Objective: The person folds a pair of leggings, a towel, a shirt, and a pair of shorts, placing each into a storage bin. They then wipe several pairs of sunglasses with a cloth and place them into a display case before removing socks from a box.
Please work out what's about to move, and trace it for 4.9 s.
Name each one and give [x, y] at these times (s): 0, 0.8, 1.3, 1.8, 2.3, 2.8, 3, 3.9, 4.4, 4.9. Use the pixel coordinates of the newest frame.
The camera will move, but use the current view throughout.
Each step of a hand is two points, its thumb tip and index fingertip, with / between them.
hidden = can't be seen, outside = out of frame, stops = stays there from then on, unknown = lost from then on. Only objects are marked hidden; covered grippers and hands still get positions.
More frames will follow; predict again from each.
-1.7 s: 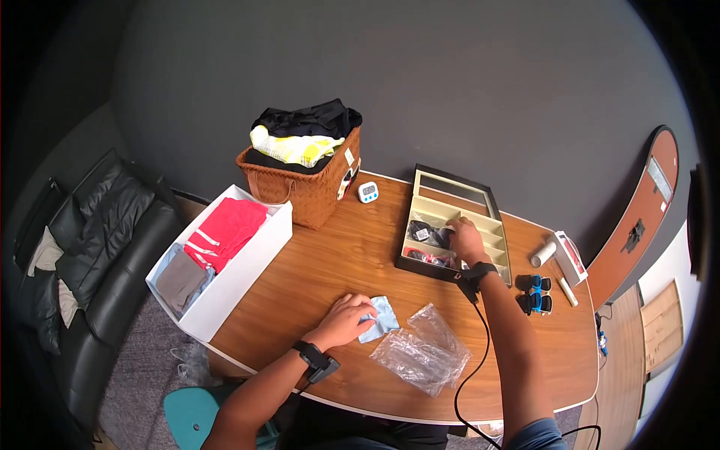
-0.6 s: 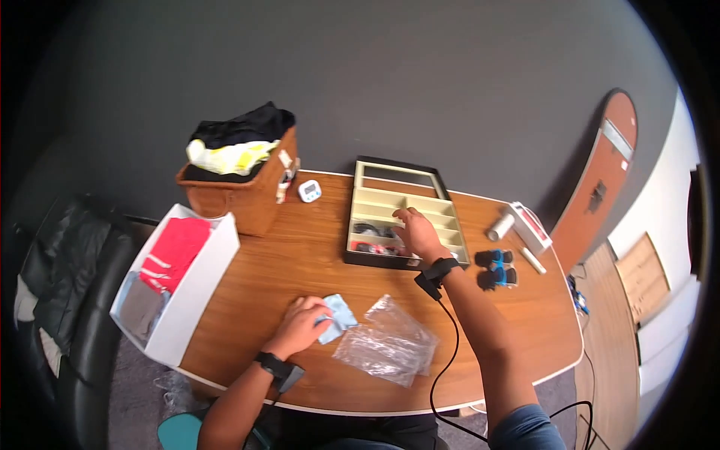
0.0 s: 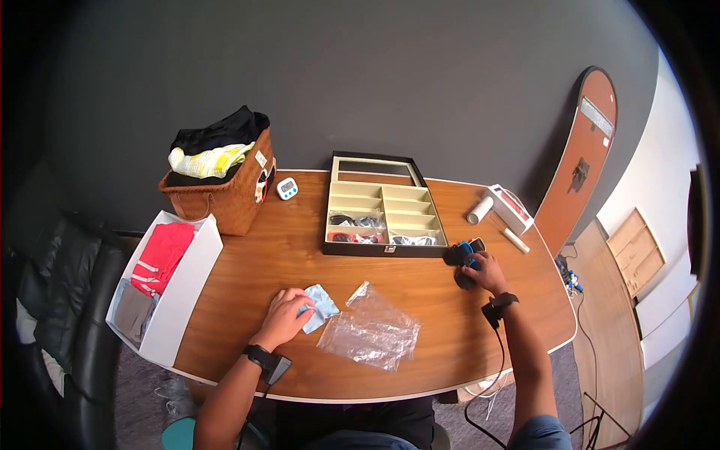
black sunglasses: [458, 268] [456, 294] [391, 344] [384, 315] [388, 348] [396, 336] [393, 340] [411, 325] [403, 341] [403, 347]
light blue cleaning cloth: [318, 306] [314, 303] [380, 307] [401, 359] [358, 340] [372, 327] [371, 323] [346, 314] [312, 300] [312, 300]
left hand: [311, 313]/[310, 307] [307, 302]/[305, 298] [367, 311]/[366, 303] [394, 367]/[398, 361] [361, 328]/[366, 320] [365, 326]/[371, 317] [366, 324]/[369, 315] [339, 323]/[342, 316] [378, 350]/[367, 350] [388, 344]/[394, 324]
right hand: [464, 270]/[469, 260] [460, 301]/[465, 291] [394, 331]/[391, 337] [400, 307]/[389, 317] [392, 344]/[394, 346] [387, 336]/[378, 343] [375, 362]/[370, 356] [419, 309]/[400, 328] [412, 326]/[385, 347] [426, 342]/[394, 355]

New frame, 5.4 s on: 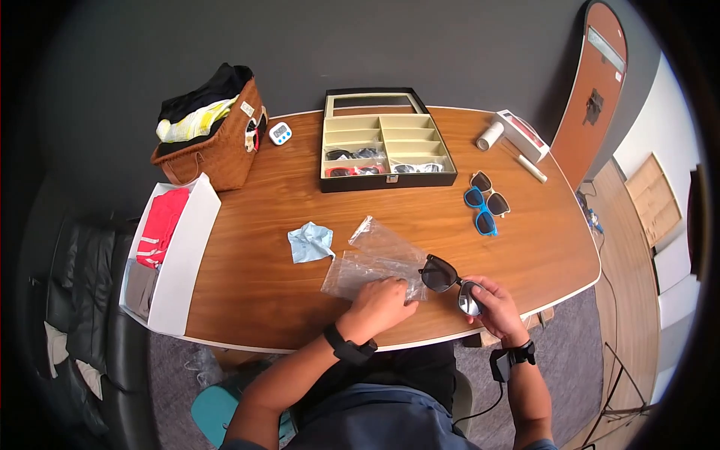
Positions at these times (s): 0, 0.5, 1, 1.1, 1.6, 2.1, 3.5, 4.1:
black sunglasses: [454, 283] [451, 299] [441, 302] [440, 302] [429, 305] [402, 285] [414, 147] [407, 151]
clear plastic sleeve: [366, 277] [367, 274] [366, 274] [366, 274] [366, 280] [388, 280] [412, 147] [406, 150]
left hand: [414, 301]/[399, 294] [402, 297]/[392, 299] [400, 296]/[392, 299] [399, 295]/[392, 298] [406, 302]/[398, 303] [392, 288]/[387, 290] [308, 251]/[307, 244] [308, 251]/[306, 242]
right hand: [475, 288]/[464, 280] [468, 296]/[460, 294] [461, 292]/[452, 298] [461, 292]/[453, 299] [444, 296]/[440, 299] [436, 286]/[425, 270] [437, 140]/[433, 136] [421, 145]/[419, 145]

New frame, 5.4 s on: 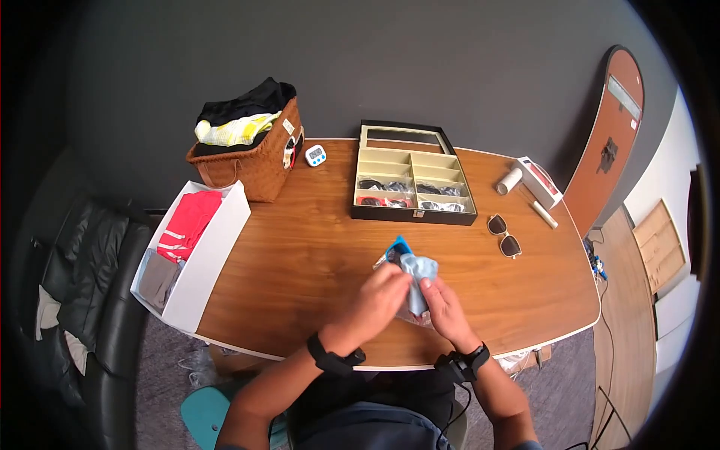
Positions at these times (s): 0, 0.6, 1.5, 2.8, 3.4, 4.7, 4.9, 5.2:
blue sunglasses: [404, 263] [418, 303] [405, 309] [421, 309] [452, 312] [451, 321] [447, 312] [424, 302]
light blue cleaning cloth: [419, 278] [395, 273] [409, 289] [350, 267] stops
clear plastic sleeve: [414, 315] [414, 315] [414, 315] [414, 315] [414, 315] [405, 298] [412, 297] [422, 304]
left hand: [405, 288]/[409, 281] [387, 277]/[390, 267] [405, 293]/[406, 281] [387, 296]/[388, 287] [420, 307]/[423, 289] [441, 325]/[434, 325] [438, 315]/[433, 316] [426, 299]/[423, 304]
right hand: [423, 283]/[409, 282] [414, 316]/[413, 316] [391, 337]/[387, 331] [427, 301]/[403, 325] [471, 321]/[453, 311] [463, 318]/[458, 312] [465, 309]/[458, 297] [457, 304]/[448, 288]

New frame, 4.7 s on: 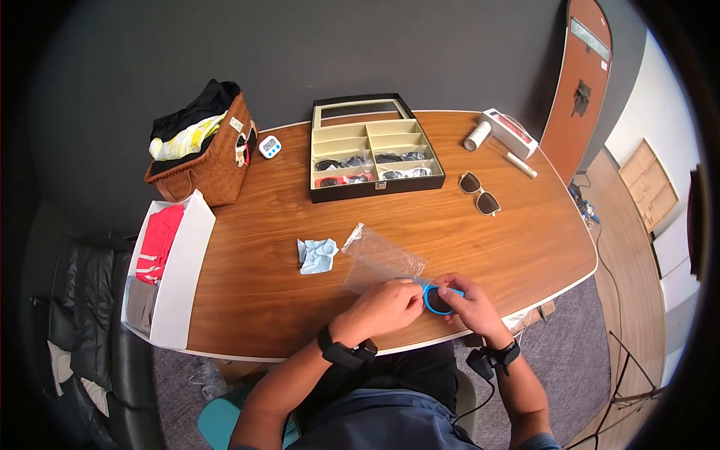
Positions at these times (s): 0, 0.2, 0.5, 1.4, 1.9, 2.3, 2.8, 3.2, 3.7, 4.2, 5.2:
blue sunglasses: [429, 296] [419, 288] [389, 282] [355, 149] [338, 148] stops
white-framed sunglasses: [479, 193] [479, 193] [479, 193] [479, 193] [479, 193] [479, 193] [474, 190] [415, 241] [373, 244] [373, 281] [382, 292]
light blue cleaning cloth: [317, 255] [317, 255] [317, 255] [317, 255] [317, 255] [317, 255] [318, 254] [345, 247] [386, 265] [367, 242] [386, 281]
clear plastic sleeve: [371, 279] [374, 278] [381, 286] [354, 147] [340, 148] stops
left hand: [418, 301]/[411, 302] [410, 293]/[404, 294] [391, 278]/[389, 284] [311, 260]/[311, 255] [311, 260]/[311, 256] [309, 259]/[310, 255] [309, 260]/[310, 255] [334, 255]/[333, 248] [386, 291]/[385, 281] [345, 250]/[350, 246] [372, 293]/[374, 284]
right hand: [441, 290]/[437, 285] [438, 282]/[430, 269] [426, 279]/[416, 261] [378, 146]/[380, 139] [353, 142]/[354, 141] [355, 147]/[356, 135] [481, 201]/[489, 194] [421, 243]/[418, 245] [388, 237]/[377, 257] [371, 289]/[367, 281] [373, 281]/[352, 287]

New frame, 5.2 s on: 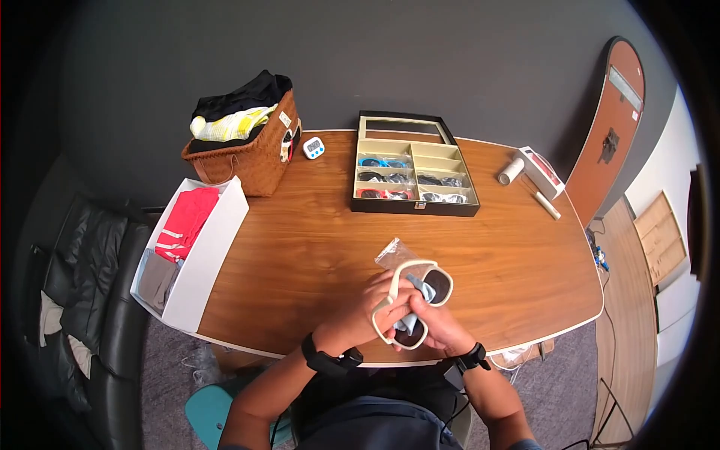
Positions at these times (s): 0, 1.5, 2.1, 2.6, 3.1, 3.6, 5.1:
white-framed sunglasses: [421, 306] [423, 328] [444, 318] [490, 304] [478, 315] [467, 316] [439, 296]
light blue cleaning cloth: [417, 297] [347, 268] stops
clear plastic sleeve: [398, 258] [398, 258] [398, 258] [417, 269] [409, 270] [411, 271] [418, 306]
left hand: [411, 307]/[415, 298] [404, 296]/[418, 288] [422, 305]/[429, 282] [441, 307]/[431, 299] [431, 297]/[425, 298] [436, 294]/[430, 295] [434, 287]/[432, 291]
right hand: [415, 295]/[391, 299] [417, 313]/[396, 341] [469, 329]/[431, 321] [494, 317]/[490, 305] [485, 326]/[479, 313] [478, 320]/[470, 317] [451, 292]/[457, 285]

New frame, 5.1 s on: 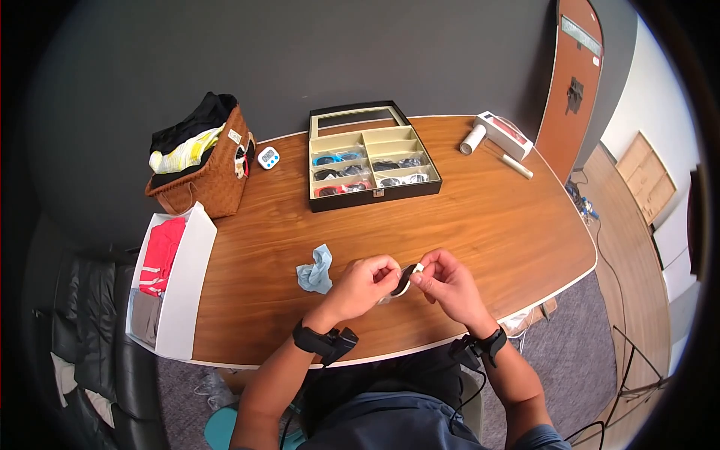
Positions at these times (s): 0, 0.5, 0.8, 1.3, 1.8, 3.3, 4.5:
white-framed sunglasses: [399, 283] [397, 286] [399, 287] [391, 295] [390, 301] [382, 306] [398, 332]
clear plastic sleeve: [386, 296] [387, 298] [387, 301] [371, 312] [380, 313] [376, 313] [402, 337]
left hand: [397, 274]/[396, 279] [393, 282]/[389, 288] [393, 286]/[390, 291] [395, 287]/[394, 293] [387, 287]/[387, 289] [391, 285]/[384, 289] [387, 290]/[386, 288]
right hand: [413, 276]/[420, 268] [412, 275]/[417, 272] [413, 272]/[417, 270] [416, 289]/[409, 269] [411, 283]/[408, 276] [402, 291]/[401, 282] [387, 303]/[391, 284]

